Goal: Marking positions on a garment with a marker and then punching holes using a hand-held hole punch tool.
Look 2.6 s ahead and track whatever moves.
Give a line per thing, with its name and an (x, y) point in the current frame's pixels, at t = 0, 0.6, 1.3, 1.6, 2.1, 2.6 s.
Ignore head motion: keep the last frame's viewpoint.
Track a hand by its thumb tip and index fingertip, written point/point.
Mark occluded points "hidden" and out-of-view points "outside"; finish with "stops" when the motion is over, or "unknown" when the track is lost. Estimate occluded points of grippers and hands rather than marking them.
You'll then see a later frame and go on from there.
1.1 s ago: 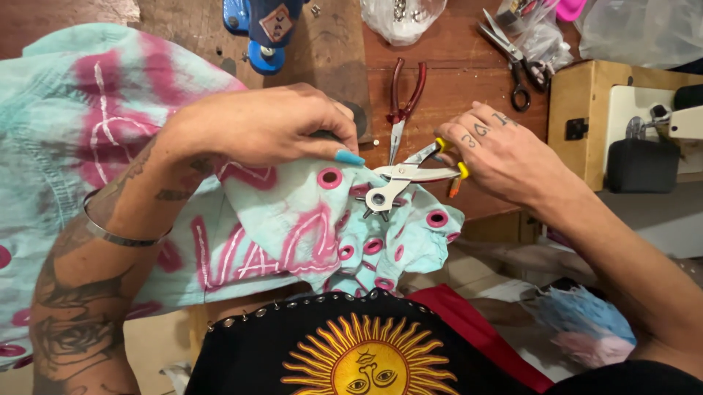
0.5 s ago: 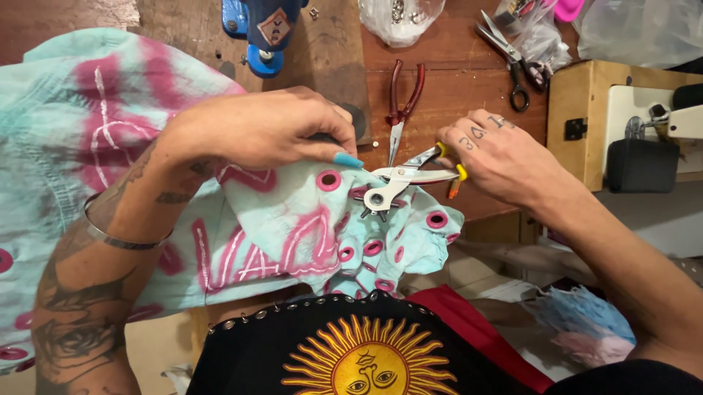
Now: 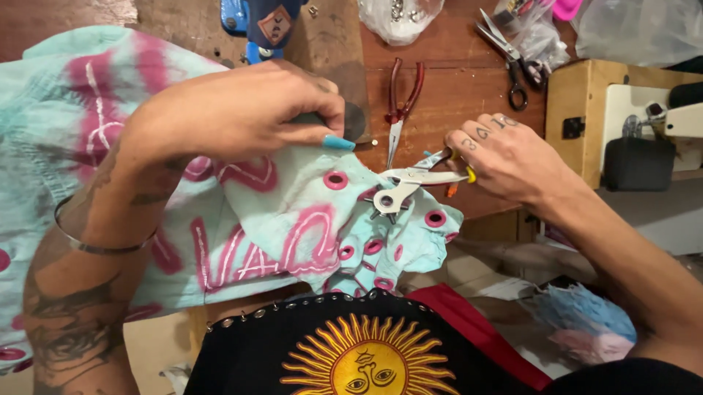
yellow-handled rotary hole punch: (415, 177) (416, 171) (398, 165) (398, 166) (403, 166) (397, 156)
right hand: (457, 156)/(456, 142) (440, 163)/(443, 128) (426, 152)/(426, 117) (429, 151)/(433, 117) (442, 142)/(446, 128) (440, 155)/(421, 109)

